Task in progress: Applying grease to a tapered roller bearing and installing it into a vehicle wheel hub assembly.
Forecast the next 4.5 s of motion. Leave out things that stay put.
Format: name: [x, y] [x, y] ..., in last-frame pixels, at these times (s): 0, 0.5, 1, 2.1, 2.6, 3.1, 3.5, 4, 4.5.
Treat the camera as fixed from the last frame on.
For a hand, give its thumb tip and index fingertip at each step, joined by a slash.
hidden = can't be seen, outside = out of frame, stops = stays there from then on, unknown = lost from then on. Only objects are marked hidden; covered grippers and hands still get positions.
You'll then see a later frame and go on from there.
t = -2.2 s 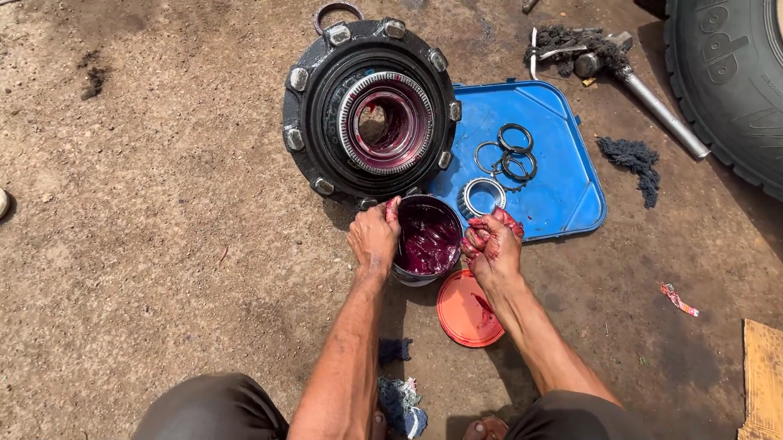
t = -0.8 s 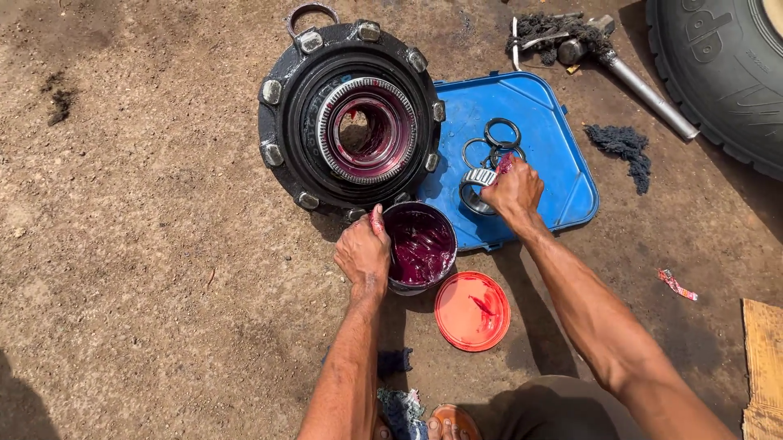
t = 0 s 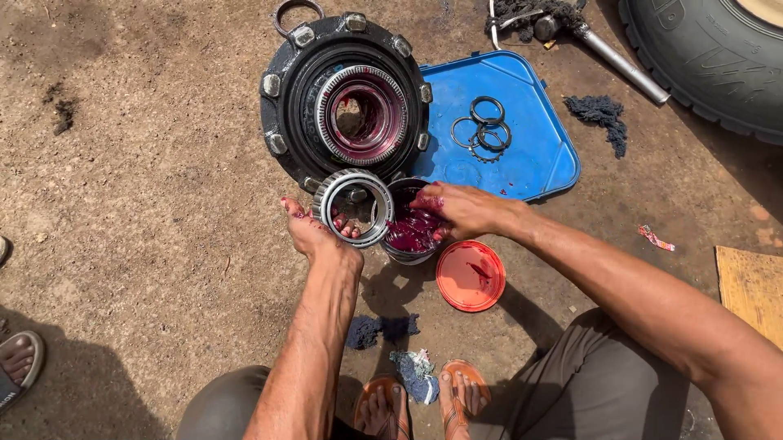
steel tapered roller bearing: [354, 208] [371, 194] [385, 196] [412, 193] [408, 199] [409, 195] [406, 194] [416, 211] [404, 188]
left hand: [281, 201]/[324, 209] [297, 186]/[340, 201] [309, 185]/[353, 200] [346, 182]/[384, 179] [346, 186]/[382, 186] [341, 176]/[373, 184] [337, 172]/[366, 188] [357, 152]/[390, 184] [338, 173]/[374, 172]
right hand: [440, 239]/[410, 203] [455, 254]/[434, 241] [415, 200]/[414, 175] [432, 191]/[440, 151] [424, 199]/[428, 163] [422, 194]/[426, 156] [421, 196]/[427, 155] [458, 151]/[444, 162] [423, 190]/[427, 159]

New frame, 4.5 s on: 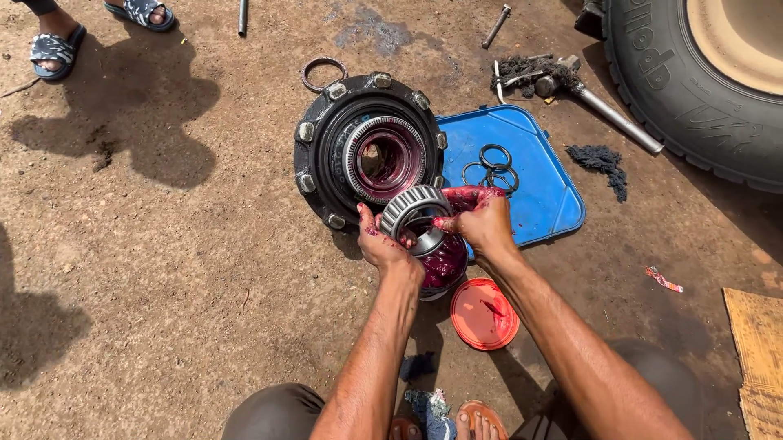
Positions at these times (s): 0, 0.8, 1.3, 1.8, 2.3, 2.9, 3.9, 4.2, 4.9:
steel tapered roller bearing: [417, 220] [420, 228] [430, 231] [431, 236] [416, 224] [420, 227] [423, 215] stops
left hand: [354, 208]/[388, 207] [358, 211]/[385, 223] [367, 205]/[391, 219] [370, 192]/[393, 218] [356, 202]/[391, 212] [354, 206]/[382, 220] [359, 205]/[389, 190] [361, 206]/[401, 203] [359, 202]/[387, 206]
right hand: [434, 223]/[436, 195] [431, 225]/[431, 194] [472, 161]/[447, 159] [452, 183]/[450, 179] [441, 213]/[437, 195] [433, 225]/[434, 193] [443, 213]/[449, 186] [439, 221]/[443, 184] [444, 218]/[443, 191]

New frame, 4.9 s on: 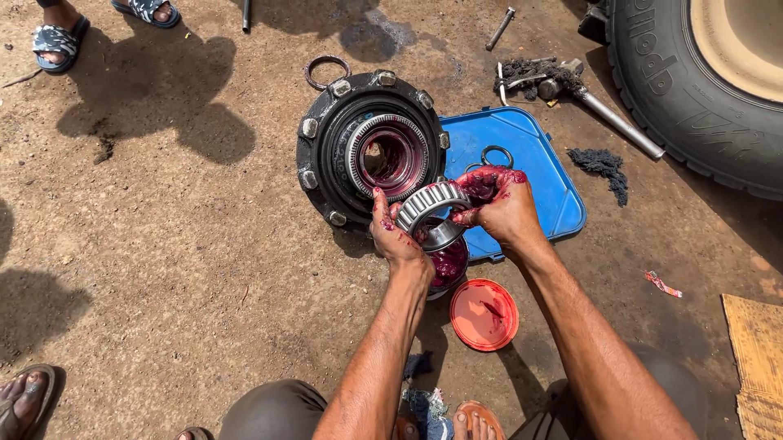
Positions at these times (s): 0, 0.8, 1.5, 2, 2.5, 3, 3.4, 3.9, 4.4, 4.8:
steel tapered roller bearing: [434, 216] [439, 217] [433, 212] [432, 221] [432, 220] [456, 218] [436, 218] [449, 227] [453, 241] [441, 216]
left hand: [371, 194]/[398, 200] [389, 175]/[424, 192] [354, 196]/[405, 193] [367, 190]/[405, 203] [369, 192]/[402, 214] [408, 183]/[438, 208] [373, 183]/[406, 206] [398, 177]/[426, 214] [403, 170]/[432, 201] [375, 183]/[417, 181]
right hand: [455, 214]/[455, 187] [461, 185]/[459, 185] [446, 210]/[452, 175] [446, 217]/[445, 185] [447, 216]/[447, 186] [471, 217]/[468, 187] [448, 218]/[448, 185] [482, 155]/[454, 145] [447, 210]/[444, 203] [459, 215]/[456, 189]

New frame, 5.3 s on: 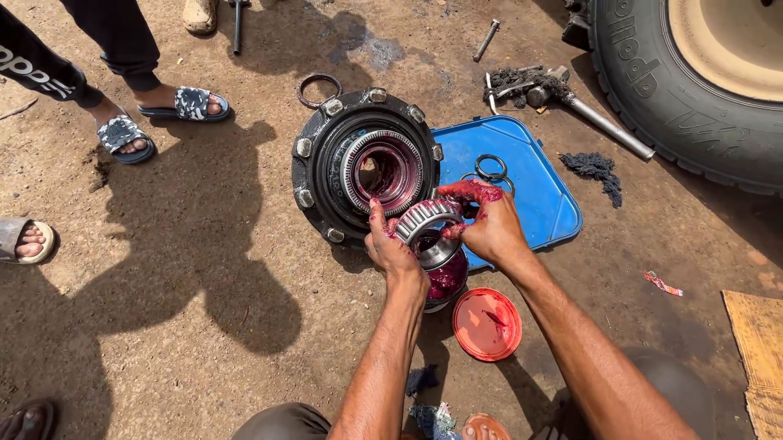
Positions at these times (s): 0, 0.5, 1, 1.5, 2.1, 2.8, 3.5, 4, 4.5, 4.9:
steel tapered roller bearing: [429, 233] [433, 234] [431, 234] [448, 250] [431, 231] [433, 233] [444, 250] [427, 221] [433, 231] [432, 231]
left hand: [369, 204]/[400, 218] [377, 197]/[405, 224] [378, 198]/[408, 216] [397, 195]/[422, 211] [367, 213]/[409, 215] [368, 209]/[404, 214] [395, 188]/[417, 201] [360, 215]/[398, 196] [369, 206]/[413, 208] [371, 200]/[407, 206]
right hand: [445, 233]/[448, 191] [444, 238]/[444, 193] [447, 236]/[444, 197] [466, 215]/[461, 191] [444, 231]/[447, 201] [451, 233]/[457, 202] [472, 209]/[469, 190] [445, 222]/[445, 195] [449, 226]/[447, 193] [448, 231]/[442, 191]

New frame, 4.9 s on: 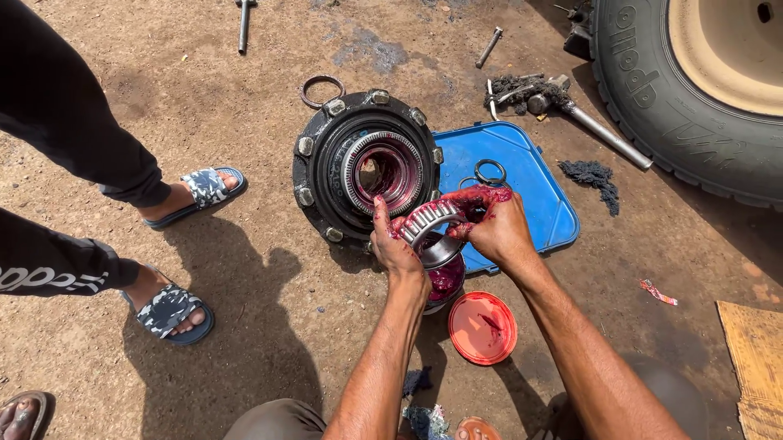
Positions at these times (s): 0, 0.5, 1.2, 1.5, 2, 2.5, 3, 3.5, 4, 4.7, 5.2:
steel tapered roller bearing: [434, 233] [440, 233] [435, 238] [445, 237] [447, 250] [435, 233] [435, 234] [435, 240] [454, 257] [429, 226] [434, 230]
left hand: [374, 201]/[410, 208] [382, 199]/[416, 214] [370, 201]/[400, 206] [389, 197]/[415, 223] [393, 191]/[424, 193] [376, 198]/[402, 196] [380, 195]/[406, 209] [396, 193]/[419, 237] [406, 190]/[434, 216] [366, 206]/[410, 202] [373, 207]/[407, 212]
right hand: [450, 234]/[446, 194] [455, 233]/[452, 198] [455, 237]/[456, 207] [482, 183]/[456, 167] [450, 214]/[447, 210] [447, 233]/[448, 200] [449, 232]/[450, 198] [458, 200]/[445, 185] [449, 229]/[449, 223] [447, 229]/[451, 201] [452, 232]/[456, 199]

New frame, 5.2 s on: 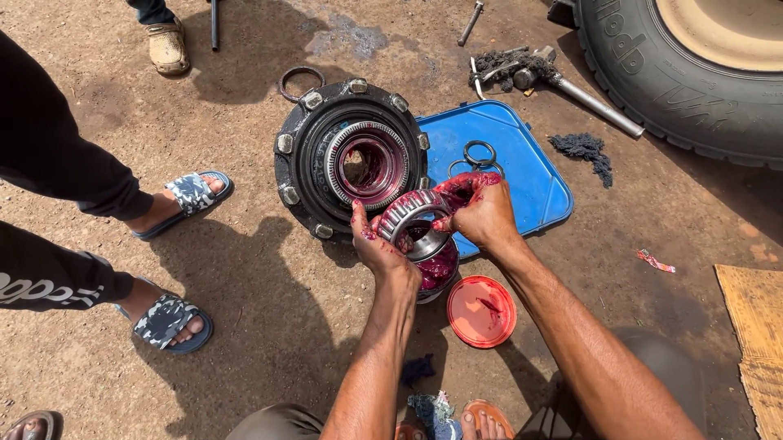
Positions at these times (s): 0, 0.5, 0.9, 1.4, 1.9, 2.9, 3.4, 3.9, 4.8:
steel tapered roller bearing: [416, 225] [419, 225] [419, 225] [425, 223] [423, 227] [438, 240] [419, 220] [422, 222] [426, 223]
left hand: [351, 207]/[387, 209] [357, 202]/[380, 215] [361, 198]/[382, 219] [362, 200]/[386, 213] [363, 199]/[395, 211] [378, 184]/[417, 215] [345, 212]/[398, 200] [358, 202]/[395, 211] [370, 194]/[400, 210]
right hand: [435, 225]/[436, 191] [438, 225]/[439, 193] [436, 228]/[433, 194] [437, 226]/[436, 192] [440, 226]/[437, 193] [442, 209]/[442, 209] [434, 221]/[435, 187] [441, 220]/[437, 186] [442, 224]/[439, 177]

